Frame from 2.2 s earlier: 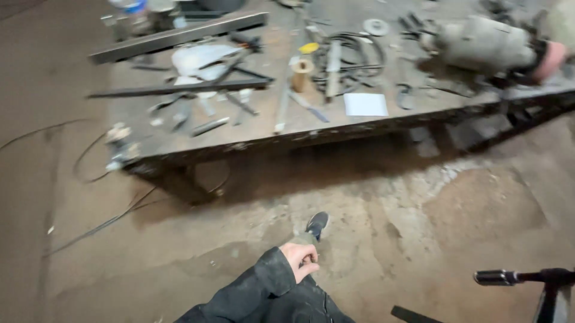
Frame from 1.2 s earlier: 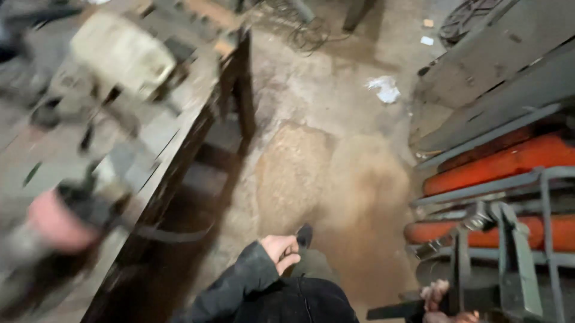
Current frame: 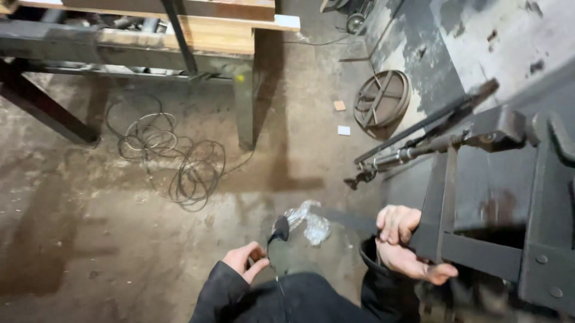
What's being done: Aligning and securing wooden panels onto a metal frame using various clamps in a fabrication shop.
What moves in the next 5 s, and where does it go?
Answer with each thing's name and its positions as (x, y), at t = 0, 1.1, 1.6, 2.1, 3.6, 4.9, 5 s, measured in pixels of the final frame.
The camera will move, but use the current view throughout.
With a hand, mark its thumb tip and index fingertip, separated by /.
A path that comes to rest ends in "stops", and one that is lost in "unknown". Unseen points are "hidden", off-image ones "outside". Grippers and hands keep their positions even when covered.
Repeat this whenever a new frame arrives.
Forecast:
bunch of metal bar clamps: (476, 197) outside outside outside outside outside outside
left hand: (267, 264)/(261, 259) outside outside outside outside outside outside
right hand: (457, 284)/(405, 242) outside outside outside outside unknown

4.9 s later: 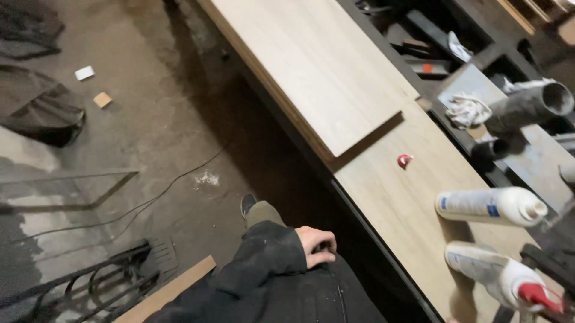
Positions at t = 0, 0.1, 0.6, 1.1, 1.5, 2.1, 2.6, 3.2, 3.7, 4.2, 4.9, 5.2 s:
long light wood panel: (301, 54) (301, 54) (301, 54) (301, 54) (301, 54) (301, 54) outside outside outside outside outside outside
left hand: (332, 257)/(332, 249) (323, 252)/(323, 244) (185, 179)/(184, 174) (126, 82)/(124, 83) outside outside outside outside outside outside outside outside

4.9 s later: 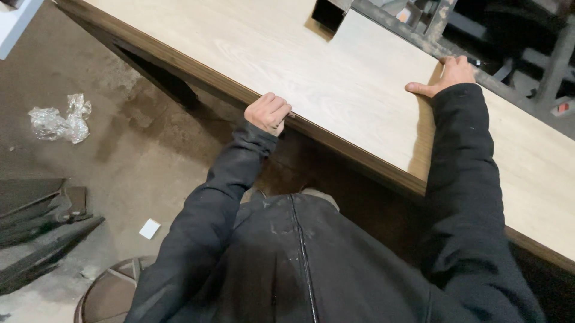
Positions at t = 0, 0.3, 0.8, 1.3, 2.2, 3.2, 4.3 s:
long light wood panel: (341, 76) (355, 83) (378, 95) (358, 94) (351, 87) (339, 80) (335, 75)
left hand: (286, 109)/(287, 110) (280, 114)/(287, 107) (256, 110)/(263, 99) (244, 114)/(252, 106) (295, 114)/(289, 107) (293, 114)/(285, 114) (289, 111)/(283, 110)
right hand: (404, 91)/(445, 60) (405, 87)/(444, 63) (416, 121)/(454, 101) (411, 125)/(451, 86) (403, 103)/(437, 70) (413, 87)/(450, 67) (373, 156)/(386, 141)

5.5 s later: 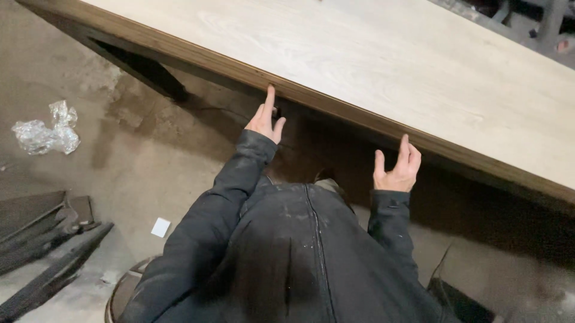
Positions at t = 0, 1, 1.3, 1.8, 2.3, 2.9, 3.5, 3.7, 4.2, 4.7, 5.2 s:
long light wood panel: (346, 49) (386, 57) (343, 48) (343, 48) (343, 48) outside outside outside (573, 153) (519, 139) (512, 113)
left hand: (283, 120)/(268, 86) (312, 130)/(301, 96) (365, 155)/(370, 130) (468, 229)/(476, 219) (545, 180)/(565, 178) (535, 178)/(553, 176) outside outside outside outside outside
right hand: (381, 152)/(404, 137) (390, 167)/(428, 145) (429, 193)/(463, 183) (501, 273)/(518, 271) outside outside outside outside outside outside outside

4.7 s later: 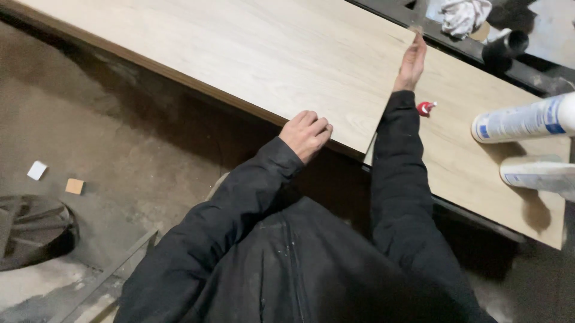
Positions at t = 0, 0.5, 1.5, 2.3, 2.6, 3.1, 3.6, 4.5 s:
long light wood panel: (216, 40) (226, 17) (184, 9) outside stops
left hand: (321, 137)/(328, 125) (327, 131)/(330, 122) (326, 133)/(327, 126) (330, 130)/(341, 120) (326, 131)/(341, 119) (323, 145)/(331, 131) (287, 138)/(295, 122) (250, 136)/(254, 121)
right hand: (420, 47)/(419, 32) (421, 34)/(428, 23) (422, 47)/(440, 32) (391, 194)/(404, 188) (391, 197)/(399, 195) (368, 183)/(366, 184) (346, 163)/(341, 164) (319, 165)/(315, 171)

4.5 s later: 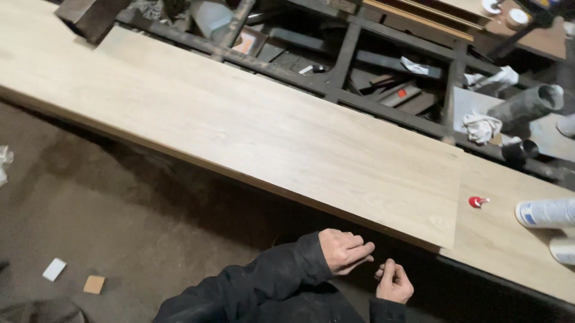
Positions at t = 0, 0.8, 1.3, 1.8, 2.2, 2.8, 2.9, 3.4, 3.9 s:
left hand: (368, 258)/(370, 245) (225, 234)/(223, 220) outside outside outside outside outside outside outside
right hand: (387, 260)/(382, 266) (271, 222)/(274, 221) (98, 206)/(109, 204) outside outside outside outside outside outside

